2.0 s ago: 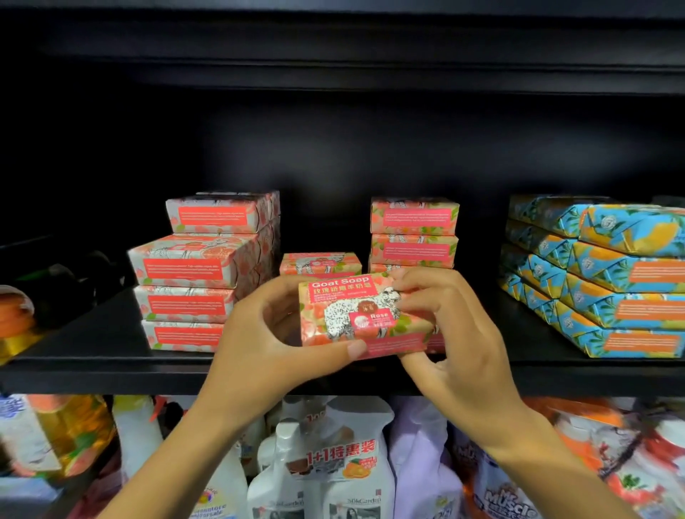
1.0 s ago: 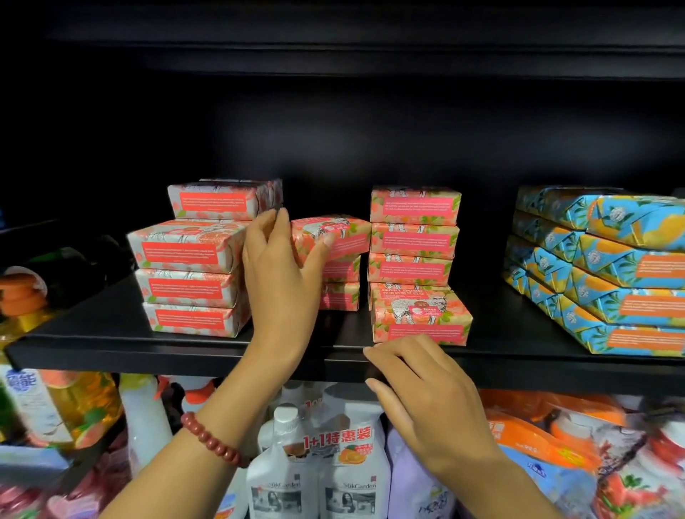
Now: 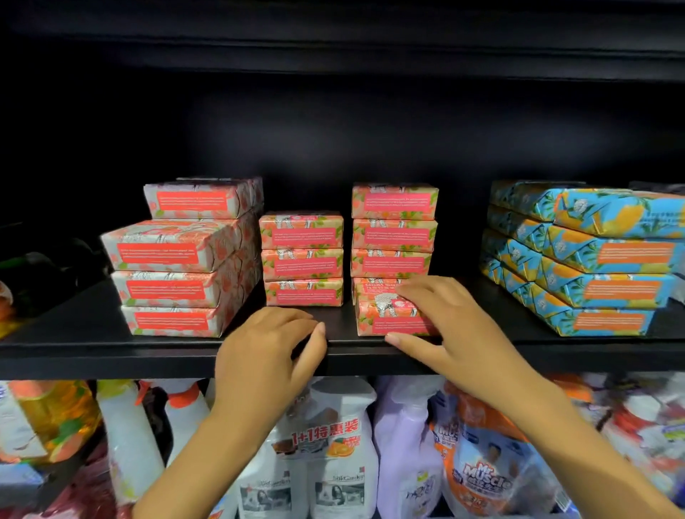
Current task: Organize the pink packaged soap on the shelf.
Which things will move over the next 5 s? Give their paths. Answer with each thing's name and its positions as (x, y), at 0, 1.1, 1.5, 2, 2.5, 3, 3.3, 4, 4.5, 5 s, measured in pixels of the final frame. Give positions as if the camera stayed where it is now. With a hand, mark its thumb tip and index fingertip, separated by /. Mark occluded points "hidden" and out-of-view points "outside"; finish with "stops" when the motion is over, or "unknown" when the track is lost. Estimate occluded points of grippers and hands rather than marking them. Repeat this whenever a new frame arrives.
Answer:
pink wrapped goat soap bar: (396, 314) (380, 296) (358, 299) (360, 310) (302, 235) (305, 196) stops
pink wrapped goat soap bar: (395, 201) (395, 201) (395, 201) (395, 201) (395, 201) (395, 201) (395, 201) (390, 201) (393, 234) (376, 284)
left hand: (322, 324)/(319, 334) (372, 334)/(347, 257) (366, 353)/(338, 268) (351, 328)/(320, 248) (309, 259)/(277, 213) (301, 174)/(269, 185) (287, 187)/(268, 191) (329, 322)/(323, 332) (326, 274)/(333, 279) (367, 295)/(370, 282)
right hand: (388, 333)/(391, 287) (407, 307)/(404, 266) (370, 351)/(392, 231) (364, 324)/(380, 287) (364, 313)/(383, 261) (350, 366)/(348, 334) (351, 366)/(349, 337) (387, 223)/(406, 175) (414, 248)/(415, 216) (384, 304)/(406, 228)

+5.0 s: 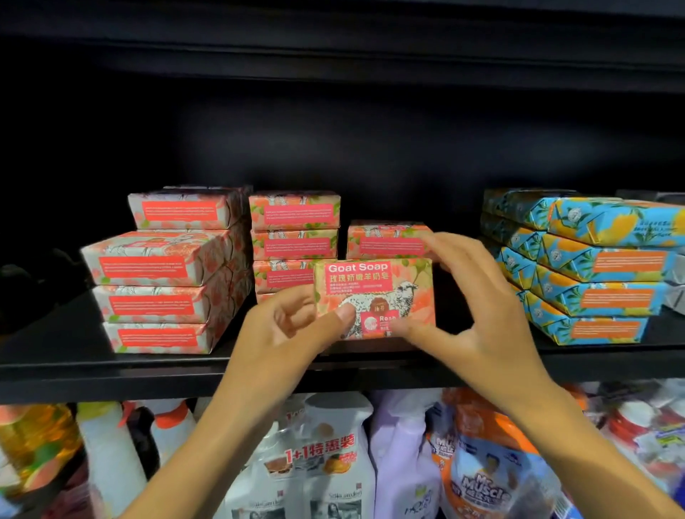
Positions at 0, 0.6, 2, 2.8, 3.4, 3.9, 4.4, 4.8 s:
pink wrapped goat soap bar: (375, 297) (386, 319) (295, 335) (291, 314) (292, 320) stops
pink wrapped goat soap bar: (389, 240) (389, 240) (389, 240) (389, 240) (387, 248) (369, 302) (380, 314) (374, 326)
left hand: (365, 309)/(368, 295) (367, 365)/(354, 293) (319, 359)/(285, 305) (276, 349)/(282, 313) (348, 361)/(335, 362) (357, 302)/(363, 303) (365, 357)/(344, 289) (371, 376)/(342, 289)
right hand: (383, 319)/(404, 239) (397, 328)/(408, 277) (357, 383)/(352, 338) (362, 371)/(357, 341) (402, 273)/(407, 236) (399, 306)/(399, 278) (398, 319)/(394, 280) (380, 365)/(384, 267)

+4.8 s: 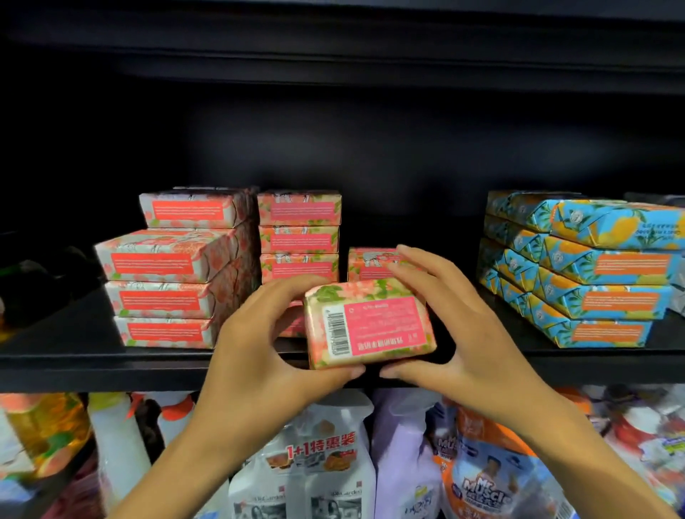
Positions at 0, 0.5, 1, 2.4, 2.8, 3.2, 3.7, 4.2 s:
pink wrapped goat soap bar: (369, 322) (371, 325) (346, 323) (275, 275) stops
pink wrapped goat soap bar: (374, 263) (374, 263) (374, 263) (383, 268) (391, 277) (370, 298) (388, 297) (379, 304)
left hand: (367, 371)/(341, 286) (376, 386)/(338, 262) (343, 374)/(325, 302) (358, 353)/(344, 359) (343, 305)/(342, 318) (355, 294)/(339, 329) (360, 325)/(356, 271) (367, 349)/(354, 269)
right hand: (377, 362)/(383, 266) (393, 325)/(391, 289) (380, 324)/(384, 302) (387, 294)/(394, 251) (410, 293)/(419, 267) (386, 321)/(400, 289) (392, 325)/(410, 280) (395, 321)/(412, 243)

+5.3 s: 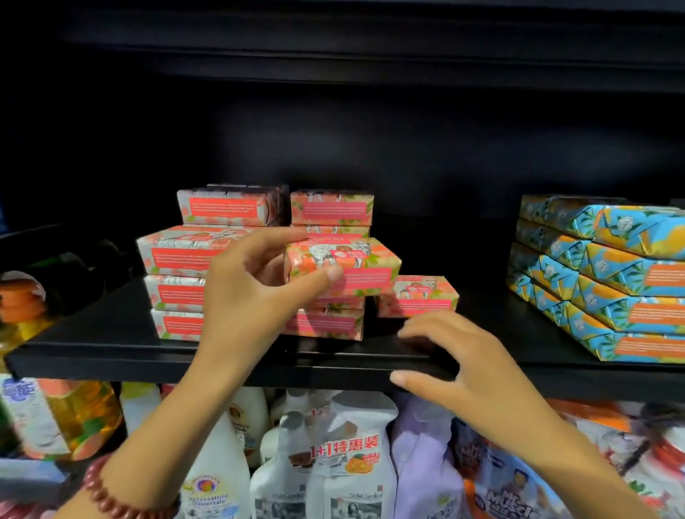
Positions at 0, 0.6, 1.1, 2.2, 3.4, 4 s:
pink wrapped goat soap bar: (342, 266) (333, 250) (324, 250) stops
pink wrapped goat soap bar: (417, 296) (417, 296) (418, 304) (419, 306) (425, 308) (434, 311)
left hand: (340, 270)/(314, 233) (314, 267)/(313, 247) (385, 356)/(376, 360) (415, 335)/(393, 287) (412, 342)/(399, 297) (400, 366)/(369, 322)
right hand: (389, 373)/(390, 331) (397, 380)/(390, 345) (415, 317)/(418, 289) (421, 329)/(428, 259) (440, 319)/(449, 285) (415, 334)/(429, 277)

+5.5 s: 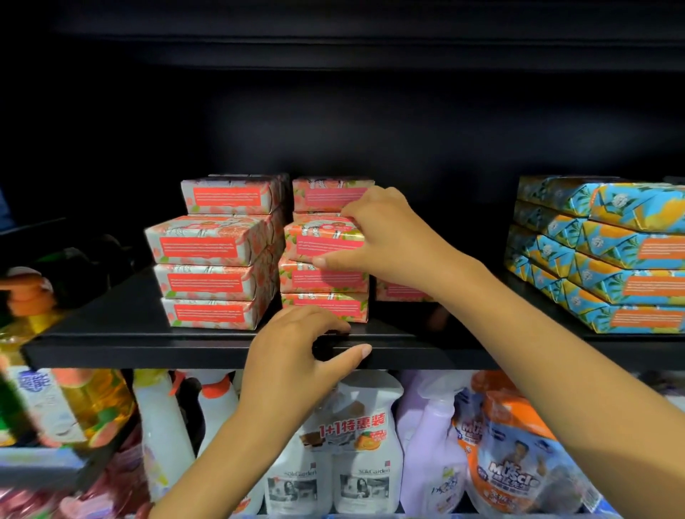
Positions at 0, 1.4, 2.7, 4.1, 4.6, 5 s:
pink wrapped goat soap bar: (326, 306) (326, 306) (326, 306) (320, 300) (384, 300) (476, 299)
pink wrapped goat soap bar: (324, 278) (351, 320) (434, 231) (426, 228) stops
pink wrapped goat soap bar: (324, 239) (411, 255) (422, 259) stops
left hand: (369, 345)/(352, 332) (383, 349)/(339, 291) (424, 241)/(423, 216) (314, 352)/(298, 334) (331, 226)/(324, 204) (357, 217)/(345, 172)
right hand: (310, 262)/(336, 235) (397, 271)/(401, 239) (466, 363)/(447, 314) (312, 313)/(317, 269) (365, 336)/(375, 266) (452, 333)/(459, 265)

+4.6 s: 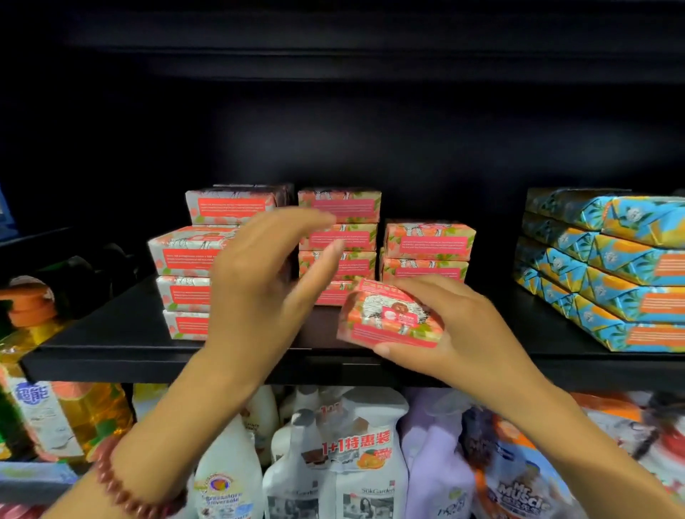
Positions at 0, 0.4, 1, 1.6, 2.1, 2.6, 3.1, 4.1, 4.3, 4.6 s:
pink wrapped goat soap bar: (348, 237) (348, 237) (348, 237) (348, 237) (348, 237) (348, 237) (348, 237) (323, 239) (341, 242) (463, 271)
pink wrapped goat soap bar: (340, 205) (345, 204) (360, 265) (404, 316) (437, 330) (454, 321) (449, 310) (410, 319) stops
pink wrapped goat soap bar: (392, 317) (487, 317) (475, 209) (429, 210) stops
left hand: (337, 240)/(330, 217) (363, 229)/(350, 183) (351, 288)/(344, 237) (388, 334)/(392, 285) (422, 352)/(426, 307) (444, 341)/(436, 311) (437, 330)/(434, 297) (347, 371)/(332, 346) (343, 366)/(329, 336) (364, 288)/(342, 241)
right hand: (372, 353)/(382, 280) (462, 351)/(468, 280) (454, 231)/(467, 185) (420, 216)/(426, 184) (487, 361)/(477, 335) (492, 378)/(476, 340) (492, 379)/(476, 341) (339, 249)/(327, 218) (367, 266)/(355, 225) (469, 297)/(471, 251)

